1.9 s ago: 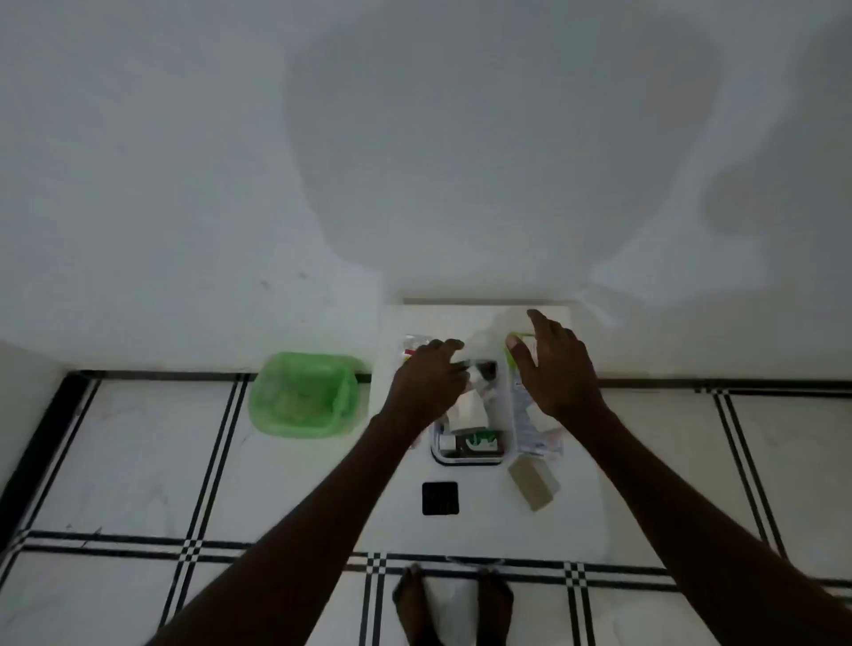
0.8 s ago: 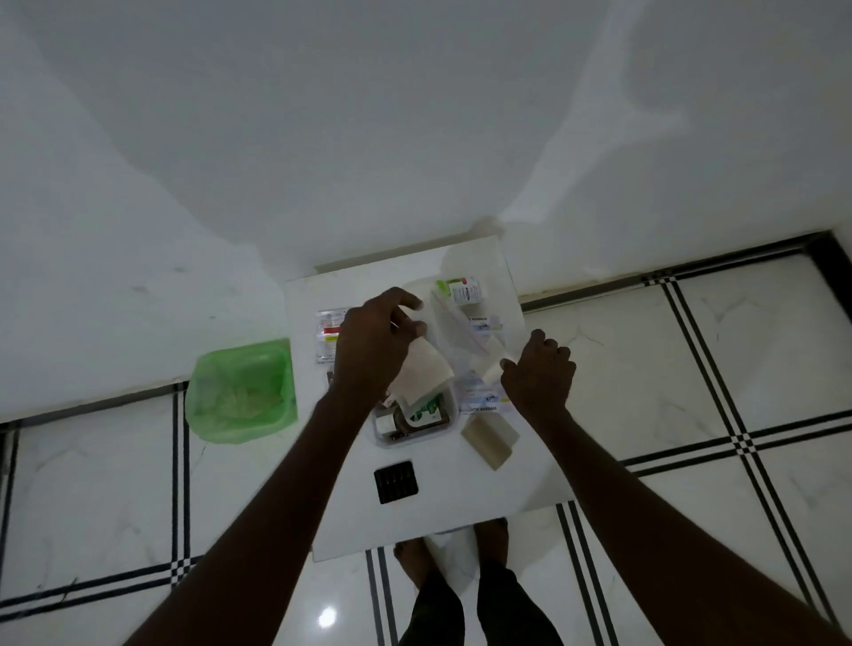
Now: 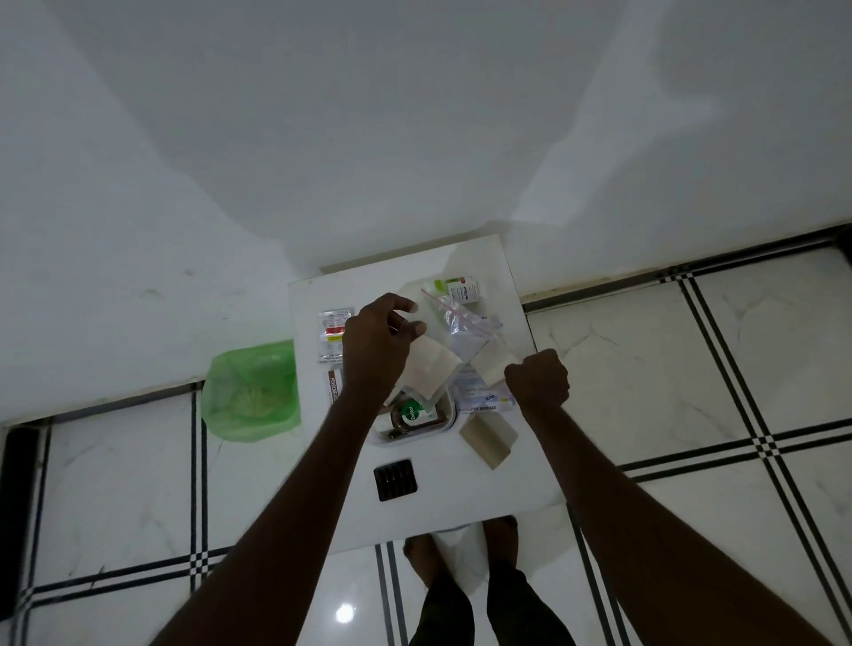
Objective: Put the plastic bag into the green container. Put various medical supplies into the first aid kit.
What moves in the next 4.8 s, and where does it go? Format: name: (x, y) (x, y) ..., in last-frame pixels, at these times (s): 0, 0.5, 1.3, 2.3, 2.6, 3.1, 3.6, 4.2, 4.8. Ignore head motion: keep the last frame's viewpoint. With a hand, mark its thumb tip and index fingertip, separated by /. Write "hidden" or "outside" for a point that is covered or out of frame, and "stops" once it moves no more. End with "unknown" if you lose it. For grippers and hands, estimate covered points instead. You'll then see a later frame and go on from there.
clear plastic zip bag with beige pad: (441, 349) (377, 332) (222, 406) (252, 399) (259, 397) stops
small beige wrapper piece: (494, 362) (422, 309) (193, 402) hidden hidden hidden hidden hidden hidden
tan bandage roll: (487, 438) (487, 438) (487, 438) (487, 438) (487, 438) (487, 438) (472, 429) (377, 401) (363, 407)
black blister pack: (395, 480) (395, 480) (395, 480) (395, 480) (395, 480) (395, 480) (395, 480) (396, 474) (340, 364)
left hand: (419, 321)/(411, 308) (340, 320)/(329, 305) (174, 416)/(172, 417) (144, 378)/(159, 371) (167, 346)/(192, 332) (362, 362)/(384, 356) (361, 425)/(381, 426) (396, 492)/(382, 472) (326, 378)/(327, 367)
right hand: (518, 376)/(534, 370) (461, 279)/(459, 292) (217, 387)/(225, 388) (176, 361)/(178, 365) (193, 308)/(193, 316) (449, 344)/(441, 342) (467, 438)/(489, 420) (398, 407)/(387, 371) (399, 412)/(384, 381)

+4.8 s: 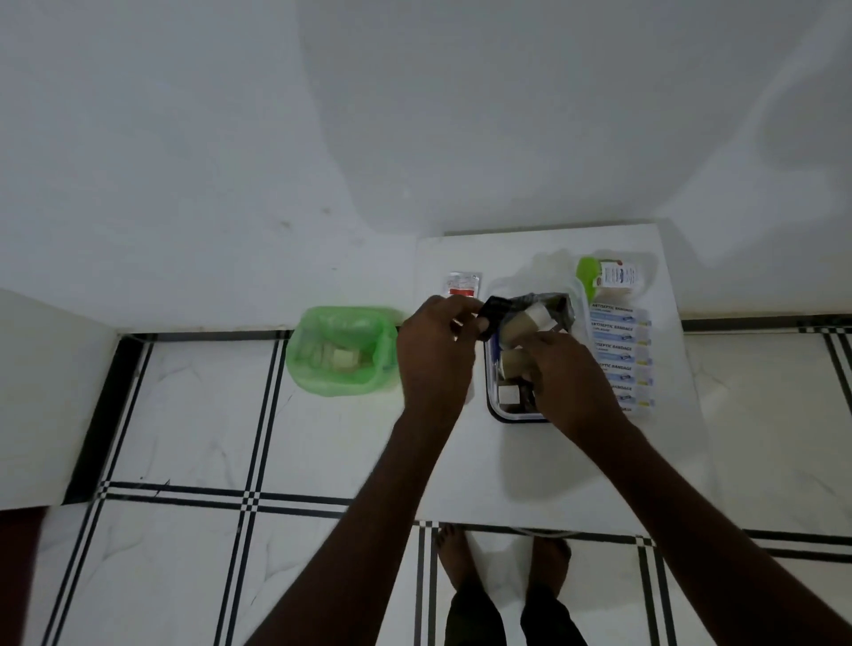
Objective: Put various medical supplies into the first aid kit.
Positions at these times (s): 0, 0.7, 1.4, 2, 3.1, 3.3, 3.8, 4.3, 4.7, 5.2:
tan bandage roll: (516, 362) (531, 351) (561, 330) stops
cotton swab tub with green cap: (606, 276) (606, 276) (598, 279) (597, 238) (557, 308) (550, 322) (536, 320) (539, 317) (531, 315) (531, 315)
long white and red ointment box: (453, 366) (453, 366) (453, 366) (458, 375) (563, 308) (594, 324) (569, 334) stops
silver pill strip with red and yellow stripes: (462, 288) (462, 288) (462, 288) (462, 288) (462, 288) (462, 288) (462, 288) (462, 288) (463, 297) (471, 271)
sheet of antiseptic bandage strips: (620, 354) (620, 354) (620, 354) (620, 354) (620, 354) (620, 354) (620, 354) (620, 354) (615, 340) (612, 337)
left hand: (479, 324)/(483, 313) (510, 302)/(511, 302) (497, 290)/(502, 292) (459, 310)/(467, 304) (572, 326)/(544, 282) (527, 333)/(533, 311) (508, 330)/(517, 307) (511, 322)/(515, 296) (471, 317)/(444, 289) (459, 280)/(458, 276)
right hand: (534, 384)/(521, 349) (539, 384)/(531, 347) (627, 298)/(616, 262) (597, 270)/(613, 214) (574, 278)/(578, 276) (586, 293)/(600, 282) (570, 329)/(585, 280) (573, 335)/(584, 292) (597, 357)/(650, 338) (588, 366)/(651, 330)

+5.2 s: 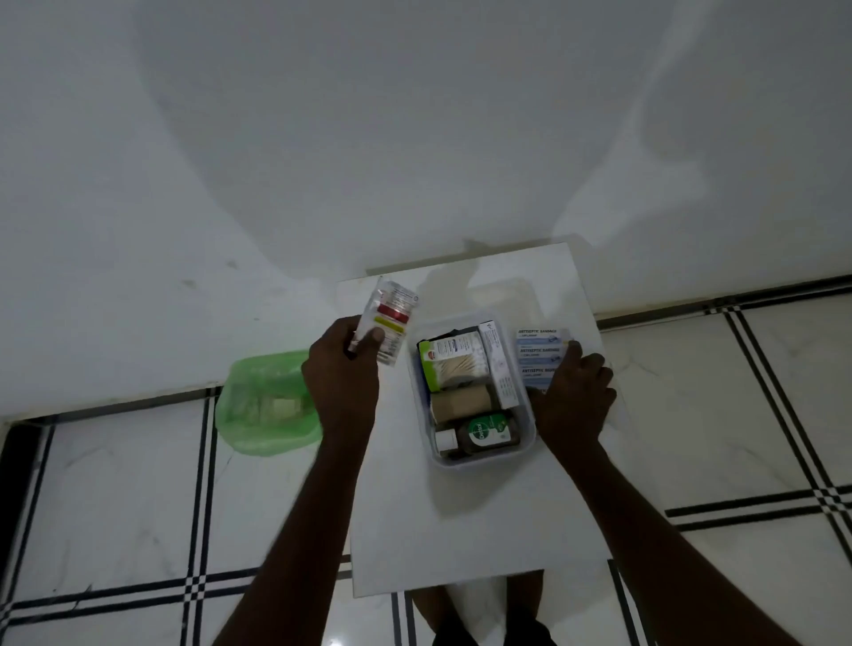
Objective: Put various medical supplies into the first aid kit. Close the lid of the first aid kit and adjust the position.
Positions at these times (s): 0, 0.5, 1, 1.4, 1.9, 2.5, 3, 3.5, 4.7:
silver pill strip with red and yellow stripes: (387, 320) (480, 418) (470, 424) hidden hidden hidden hidden hidden hidden
sheet of antiseptic bandage strips: (541, 362) (549, 386) (522, 346) (457, 385) (466, 393) (437, 377) (429, 381) (429, 381) hidden
black lid with first aid label: hidden hidden hidden hidden hidden (538, 362) (499, 363) (487, 365) (468, 370)
clear plastic first aid box: (470, 390) (470, 390) (470, 390) (470, 390) (462, 390) (435, 374) (428, 376) (427, 380) (468, 377)
left hand: (376, 331)/(374, 327) (462, 398)/(445, 387) (455, 350)/(461, 346) (440, 377)/(408, 343) (420, 384)/(416, 371) (386, 376)/(390, 361) (413, 356)/(408, 350) (430, 374)/(414, 349) (427, 391)/(417, 381)
right hand: (523, 393)/(575, 349) (553, 384)/(581, 362) (539, 317)/(541, 297) (479, 359)/(490, 342) (526, 382)/(530, 389) (553, 354)/(560, 337) (440, 383)/(448, 371) (538, 354)/(536, 343) (510, 375)/(520, 376)

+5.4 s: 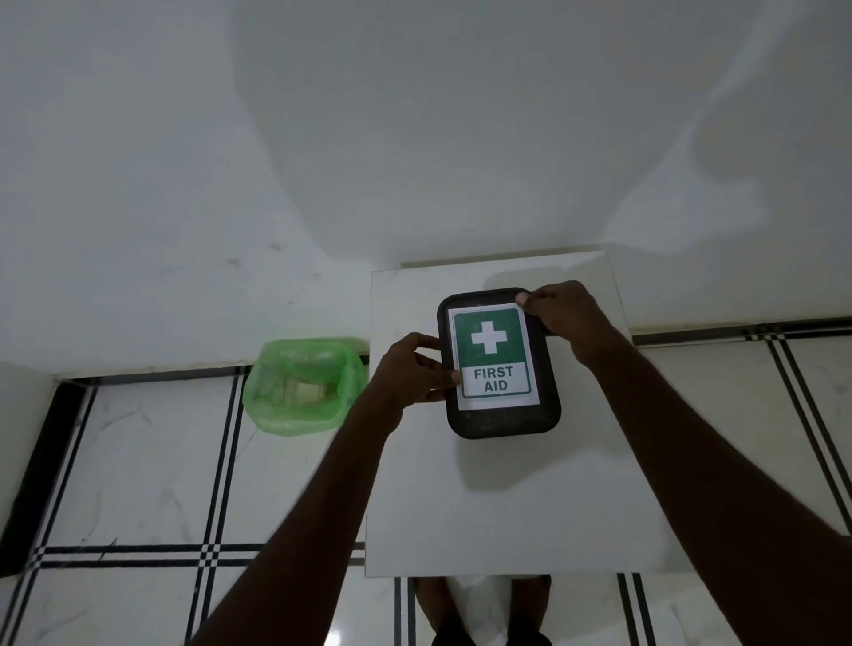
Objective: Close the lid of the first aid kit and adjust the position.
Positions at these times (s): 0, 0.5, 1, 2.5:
left hand: (461, 381)/(444, 352) (452, 307)/(443, 316) (454, 298)/(446, 317) (453, 375)/(463, 363)
right hand: (517, 293)/(523, 307) (507, 297)/(521, 308) (513, 289)/(519, 312) (522, 363)/(518, 359)

